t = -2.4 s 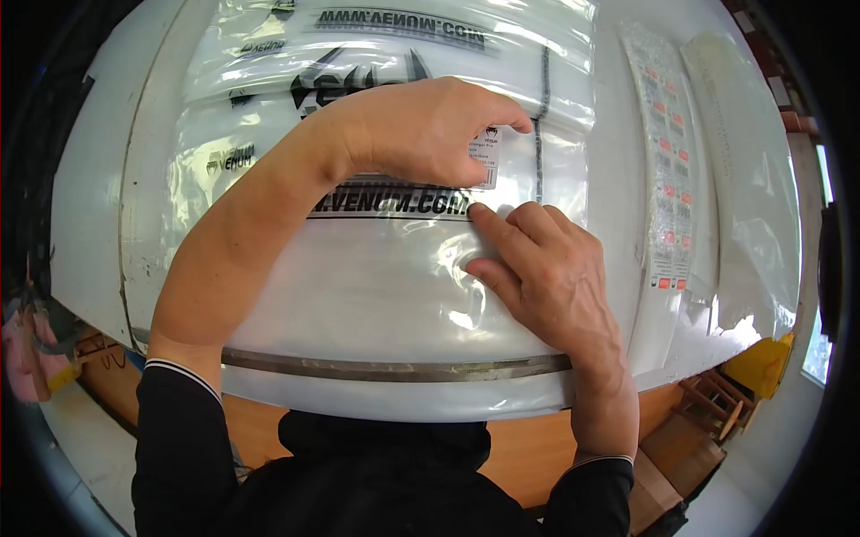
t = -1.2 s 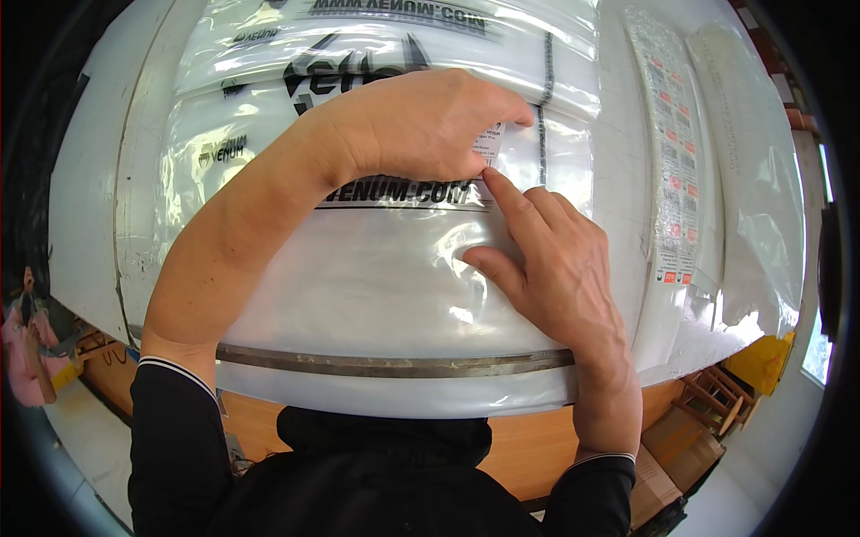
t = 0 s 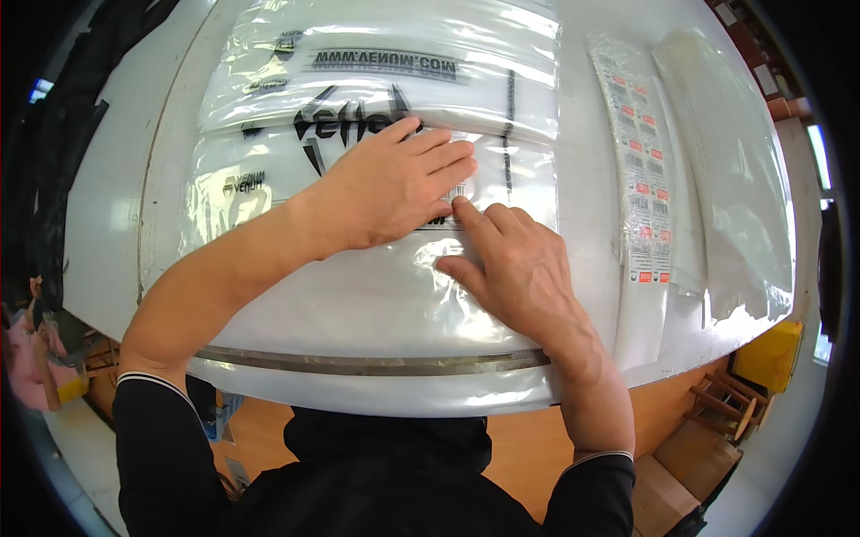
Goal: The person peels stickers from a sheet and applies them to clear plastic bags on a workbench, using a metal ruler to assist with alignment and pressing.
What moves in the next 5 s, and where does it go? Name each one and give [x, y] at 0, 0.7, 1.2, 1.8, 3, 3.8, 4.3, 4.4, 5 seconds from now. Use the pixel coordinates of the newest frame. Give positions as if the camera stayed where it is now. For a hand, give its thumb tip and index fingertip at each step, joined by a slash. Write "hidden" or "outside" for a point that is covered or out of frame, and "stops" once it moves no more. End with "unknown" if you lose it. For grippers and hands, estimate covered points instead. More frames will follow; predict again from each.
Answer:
clear printed plastic bag: [383, 64] [383, 64] [390, 50] [383, 45] [325, 146] [375, 107] [378, 101] [382, 103] [381, 127]
white and red barcode sticker: [460, 185] [441, 168] stops
left hand: [436, 200]/[473, 161] [400, 148]/[412, 114] outside outside [302, 278]/[283, 233] outside outside [422, 28]/outside outside
right hand: [450, 260]/[463, 203] [451, 259]/[469, 205] [444, 267]/[460, 206] [440, 268]/[451, 206] [504, 241]/[506, 237] [520, 248]/[515, 236] [461, 272]/[468, 272] [452, 280]/[460, 279] [417, 378]/[425, 377]

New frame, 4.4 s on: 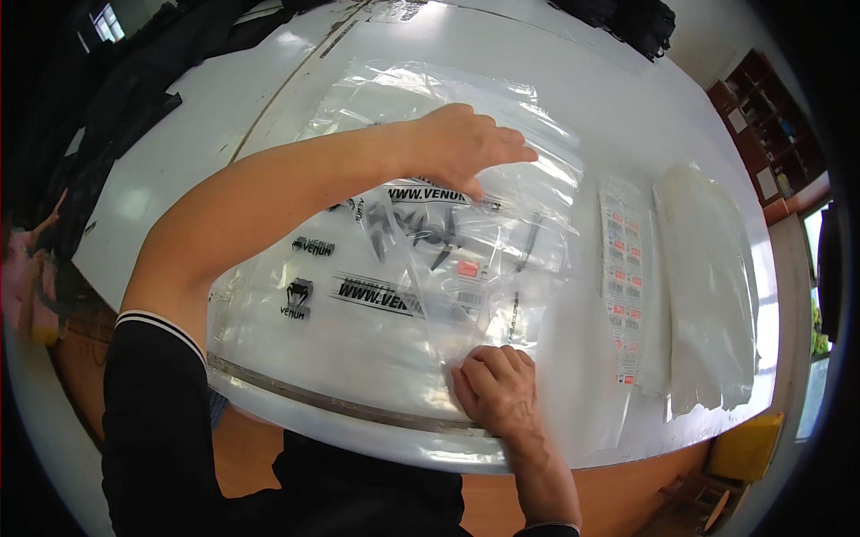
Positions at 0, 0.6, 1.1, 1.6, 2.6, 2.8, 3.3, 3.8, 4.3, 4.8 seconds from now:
long metal ruler: [352, 411] [352, 411] [352, 411] [352, 411] [349, 394] [347, 392] [343, 395] [343, 401] [350, 434] [348, 502]
clear printed plastic bag: [437, 222] [431, 240] [406, 286] [403, 301] [397, 304] [403, 298] [398, 302] [409, 297] stops
left hand: [477, 167]/[531, 141] [537, 80]/[557, 57] [352, 411]/[378, 362] [294, 427]/[304, 404] [294, 447]/[255, 401] [334, 439]/[294, 415] [248, 425]/[239, 435] [267, 443]/[275, 436] [268, 453]/[258, 424] [269, 479]/[256, 464]
right hand: [459, 365]/[467, 364] [418, 435]/[424, 435] [397, 485]/[390, 473] [468, 495]/[467, 492] [539, 428]/[543, 409] [537, 429]/[541, 409] [537, 428]/[541, 407] [549, 435]/[543, 410] [539, 478]/[542, 468] [542, 494]/[555, 494]

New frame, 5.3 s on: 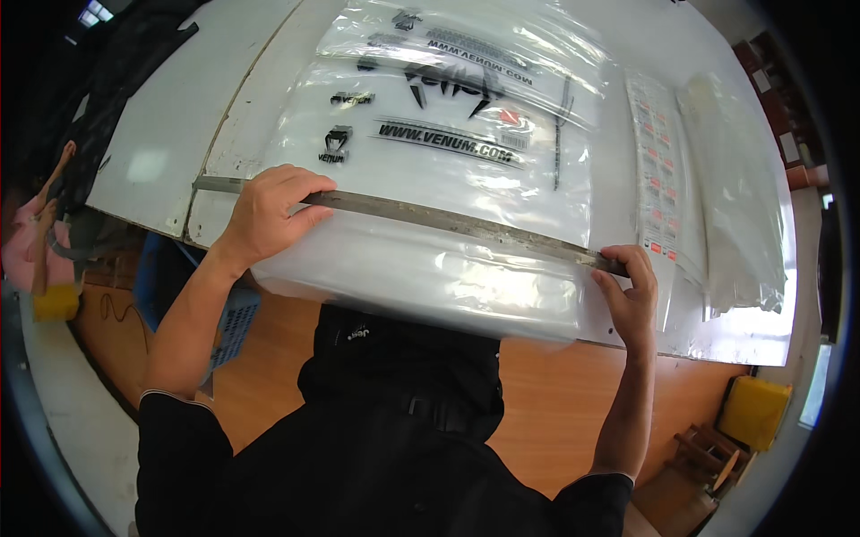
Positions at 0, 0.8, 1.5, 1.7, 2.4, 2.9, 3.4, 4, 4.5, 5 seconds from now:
long metal ruler: [417, 215] [444, 225] stops
white and red barcode sticker: hidden hidden [670, 218] [670, 218] [670, 218] [663, 248] [667, 243] [670, 236] [669, 237] [673, 216]
left hand: [325, 212]/[328, 189] [542, 527]/[560, 502] [521, 401]/[523, 396] [654, 264]/[655, 258] [660, 257]/[662, 253] [660, 237]/[663, 237] [664, 244]/[662, 242] [668, 246]/[658, 247] [666, 241]/[656, 243] [675, 197]/[665, 207]
right hand: [596, 274]/[605, 254] [655, 278]/[664, 264] [672, 282]/[686, 274] [663, 269]/[676, 264] [665, 268]/[677, 258] [671, 268]/[673, 266] [666, 269]/[675, 259] [664, 265]/[672, 248] [660, 277]/[668, 260] [664, 290]/[677, 274]

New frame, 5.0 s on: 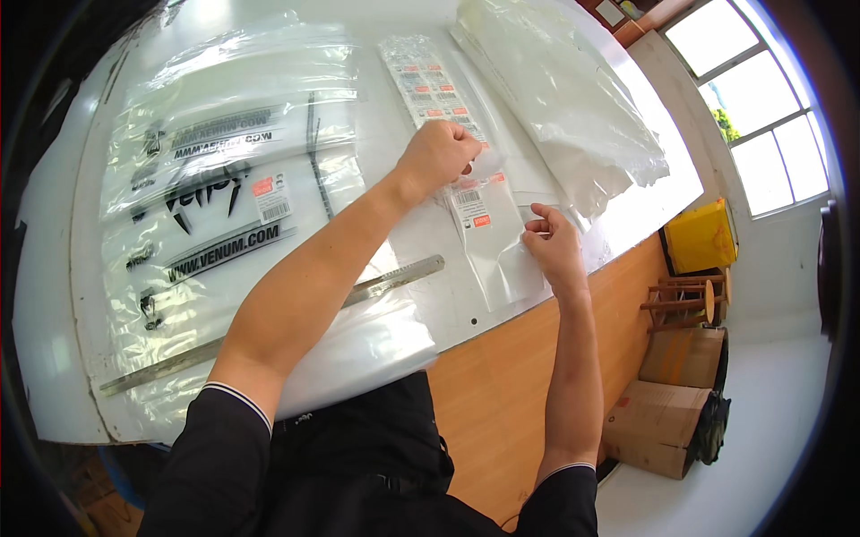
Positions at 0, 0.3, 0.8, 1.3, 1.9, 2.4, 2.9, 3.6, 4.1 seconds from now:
white and red barcode sticker: [486, 161] [518, 155] [521, 167] [297, 186] [276, 197] stops
left hand: [479, 141]/[475, 157] [506, 130]/[502, 142] [511, 122]/[492, 139] [299, 183]/[315, 156] [277, 208]/[295, 168] [276, 210]/[292, 173] [276, 208]/[295, 170] [278, 210]/[297, 172] [274, 210]/[287, 167]
right hand: [524, 230]/[531, 204] [519, 205]/[536, 175] [541, 194]/[550, 186] [330, 202]/[307, 177] [325, 258]/[307, 228] [323, 259]/[306, 229] unknown

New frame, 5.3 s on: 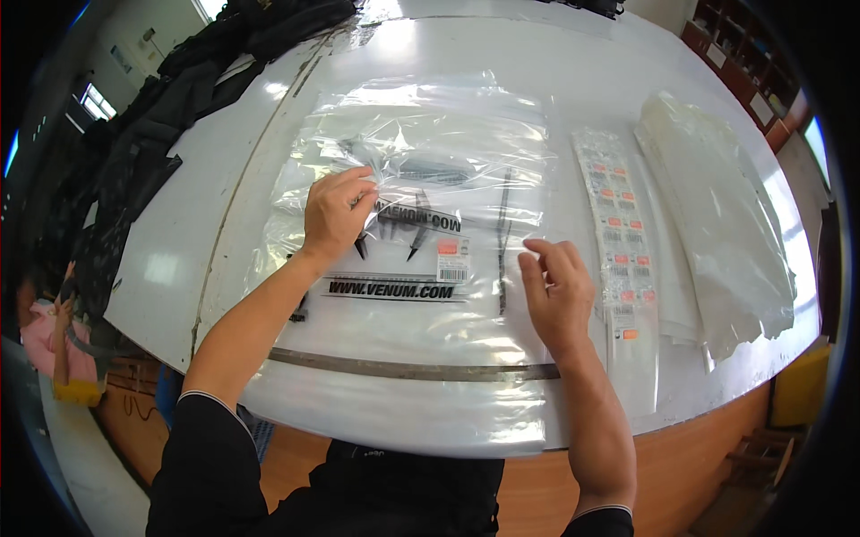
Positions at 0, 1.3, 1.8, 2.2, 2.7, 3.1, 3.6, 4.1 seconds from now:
long metal ruler: [396, 372] [396, 372] [396, 372] [356, 365] [353, 376] [366, 448] [346, 399] [374, 373]
clear printed plastic bag: [417, 175] [387, 252] [396, 282] [385, 284] [399, 279] stops
left hand: [373, 195]/[370, 190] [267, 374]/[257, 341] [249, 421]/[250, 417] [248, 457]/[254, 440] [343, 413]/[337, 375] [314, 410]/[312, 384] [317, 404]/[310, 376] [316, 370]/[321, 353]
right hand: [517, 258]/[525, 244] [562, 285]/[554, 269] [575, 382]/[574, 373] [564, 371]/[559, 348] [580, 401]/[579, 385] [571, 465]/[588, 451] [570, 401]/[579, 384] [575, 374]/[581, 348]

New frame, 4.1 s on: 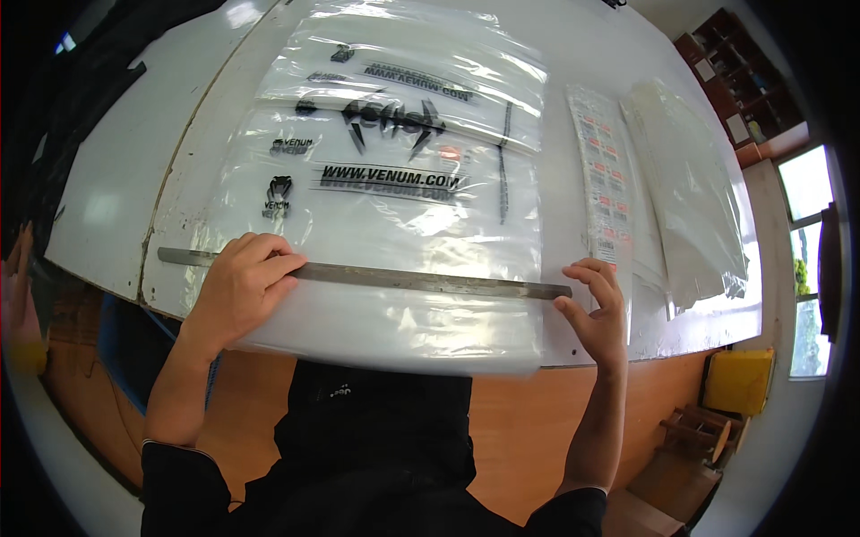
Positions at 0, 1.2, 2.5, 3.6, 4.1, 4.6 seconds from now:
long metal ruler: [370, 277] [319, 270] stops
long sticker sheet: [605, 188] [607, 210] [612, 215] stops
white and red barcode sticker: [609, 252] [600, 257] [595, 252] [599, 253] [595, 252] [586, 252]
left hand: [290, 281]/[299, 260] [587, 276]/[593, 254] [600, 256]/[591, 252] [597, 254]/[592, 256] [593, 247]/[586, 251] [592, 232]/[583, 239]
right hand: [560, 296]/[569, 271] [610, 270]/[628, 262] [599, 278]/[596, 257] [605, 281]/[597, 268] [607, 291]/[599, 277] [599, 305]/[625, 278]

